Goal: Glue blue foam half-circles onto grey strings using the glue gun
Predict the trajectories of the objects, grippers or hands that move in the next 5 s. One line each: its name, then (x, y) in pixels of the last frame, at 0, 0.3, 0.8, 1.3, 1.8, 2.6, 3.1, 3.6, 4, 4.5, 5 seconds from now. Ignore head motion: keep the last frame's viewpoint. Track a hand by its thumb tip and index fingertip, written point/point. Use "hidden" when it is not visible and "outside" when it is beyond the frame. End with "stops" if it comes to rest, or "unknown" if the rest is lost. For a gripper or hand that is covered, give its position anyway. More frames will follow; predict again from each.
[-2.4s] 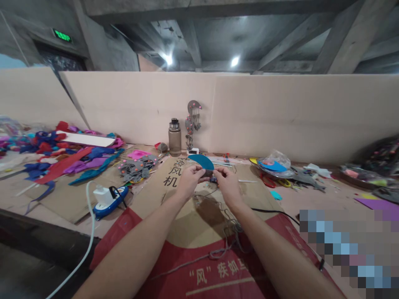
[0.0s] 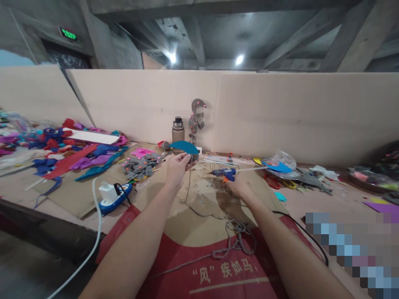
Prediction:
blue foam crescent: (185, 147) (186, 149) (188, 149) (188, 149) (187, 149) (190, 150) (204, 158) stops
blue glue gun: (225, 174) (222, 156) (219, 162) (218, 162) (218, 160) (220, 177) (215, 180) stops
left hand: (192, 154)/(192, 156) (195, 157)/(192, 158) (196, 158)/(192, 159) (196, 159)/(194, 160) (194, 158)/(192, 158) (198, 159)/(195, 160) (204, 166)/(204, 166) (208, 166)/(205, 167) (210, 166)/(207, 167) stops
right hand: (226, 179)/(227, 177) (218, 169)/(218, 161) (216, 172)/(214, 162) (215, 173)/(215, 164) (218, 172)/(217, 162) (222, 183)/(224, 184) (210, 171)/(215, 168) (215, 168)/(215, 170) (220, 166)/(218, 166) (219, 165)/(218, 168) (217, 168)/(216, 171)

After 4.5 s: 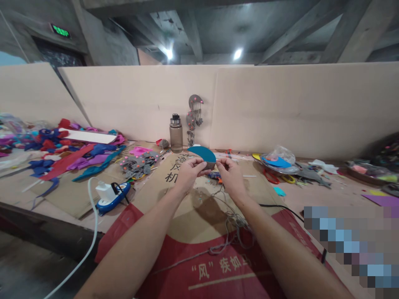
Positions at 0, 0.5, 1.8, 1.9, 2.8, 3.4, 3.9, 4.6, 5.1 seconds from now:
blue foam crescent: (204, 154) (203, 154) (218, 156) (218, 156) (202, 149) (192, 139) (192, 142) (202, 146) (201, 146)
blue glue gun: (214, 176) (214, 176) (214, 176) (214, 176) (218, 176) (219, 176) (231, 151) (213, 159) (214, 160)
left hand: (209, 163)/(205, 165) (206, 163)/(207, 165) (208, 166)/(207, 167) (208, 165)/(207, 167) (191, 154)/(191, 156) (182, 148)/(181, 148) (184, 151)/(183, 150) (194, 155)/(193, 155) (194, 154)/(192, 155)
right hand: (217, 162)/(216, 165) (215, 165)/(214, 167) (214, 168)/(215, 167) (215, 166)/(218, 166) (204, 178)/(201, 182) (221, 180)/(225, 181) (227, 161)/(228, 159) (211, 169)/(212, 161) (212, 169)/(213, 160)

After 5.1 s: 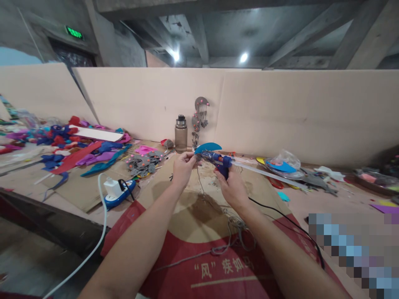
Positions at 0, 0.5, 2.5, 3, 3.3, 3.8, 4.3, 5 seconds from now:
blue foam crescent: (207, 147) (209, 147) (210, 149) (217, 155) (219, 155) (221, 157) stops
blue glue gun: (219, 161) (218, 161) (225, 177) (218, 177) stops
left hand: (199, 155)/(198, 156) (200, 155)/(198, 157) (201, 156)/(201, 157) (207, 160)/(207, 161) (208, 160)/(206, 162) (209, 160)/(208, 163) (209, 162)/(211, 162) (216, 170)/(220, 168)
right hand: (217, 170)/(218, 161) (216, 171)/(217, 163) (226, 175)/(233, 179) (211, 166)/(213, 166) (215, 165)/(214, 167) (219, 164)/(218, 165) (218, 164)/(220, 168) (217, 166)/(216, 167)

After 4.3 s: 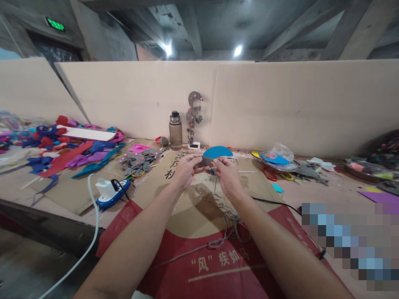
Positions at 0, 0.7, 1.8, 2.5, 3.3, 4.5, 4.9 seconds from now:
blue foam crescent: (216, 152) (215, 154) (204, 153) (175, 139) (182, 143) stops
blue glue gun: (212, 171) (212, 171) (212, 171) (220, 173) (216, 154) stops
left hand: (204, 158)/(206, 158) (211, 166)/(215, 163) (210, 164)/(208, 166) (184, 146)/(184, 147) (192, 152)/(191, 154) stops
right hand: (213, 159)/(215, 163) (212, 161)/(211, 163) (215, 162)/(215, 161) (224, 178)/(229, 177) (211, 166)/(210, 163) (208, 168)/(209, 167) (211, 167)/(212, 164)

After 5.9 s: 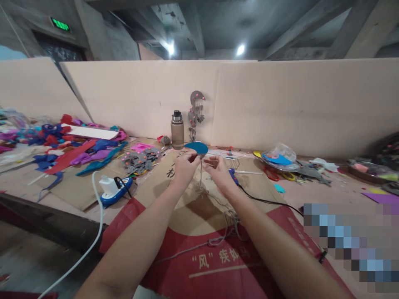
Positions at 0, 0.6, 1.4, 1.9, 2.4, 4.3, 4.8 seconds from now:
blue foam crescent: (197, 148) (201, 149) (202, 149) (202, 150) (206, 153) (197, 144) (197, 146)
blue glue gun: (233, 174) (233, 174) (233, 174) (233, 174) (233, 174) (224, 172) (237, 148)
left hand: (200, 157)/(201, 159) (207, 158)/(207, 159) (208, 158)/(207, 161) (205, 159)/(206, 160) (209, 162)/(206, 163) (189, 148)/(189, 150) (191, 151)/(190, 152)
right hand: (204, 163)/(211, 160) (214, 158)/(214, 159) (217, 158)/(214, 159) (215, 161)/(214, 162) (216, 161)/(214, 164) (226, 172)/(230, 176) (230, 161)/(231, 154)

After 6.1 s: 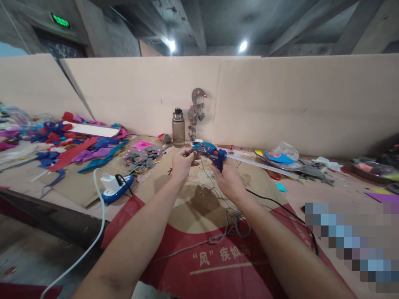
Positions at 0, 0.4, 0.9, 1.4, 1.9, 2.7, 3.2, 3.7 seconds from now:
blue foam crescent: (202, 145) (200, 144) (197, 141) (206, 148) (213, 150) (217, 150) stops
blue glue gun: (216, 156) (216, 156) (216, 154) (225, 169) (215, 170) stops
left hand: (198, 151)/(197, 152) (195, 150)/(194, 151) (190, 147)/(189, 148) (199, 152)/(198, 153) (206, 155)/(205, 156) stops
right hand: (213, 165)/(213, 158) (215, 165)/(214, 155) (215, 165)/(216, 156) (227, 171)/(235, 174) (209, 159)/(210, 161) (214, 156)/(213, 158) stops

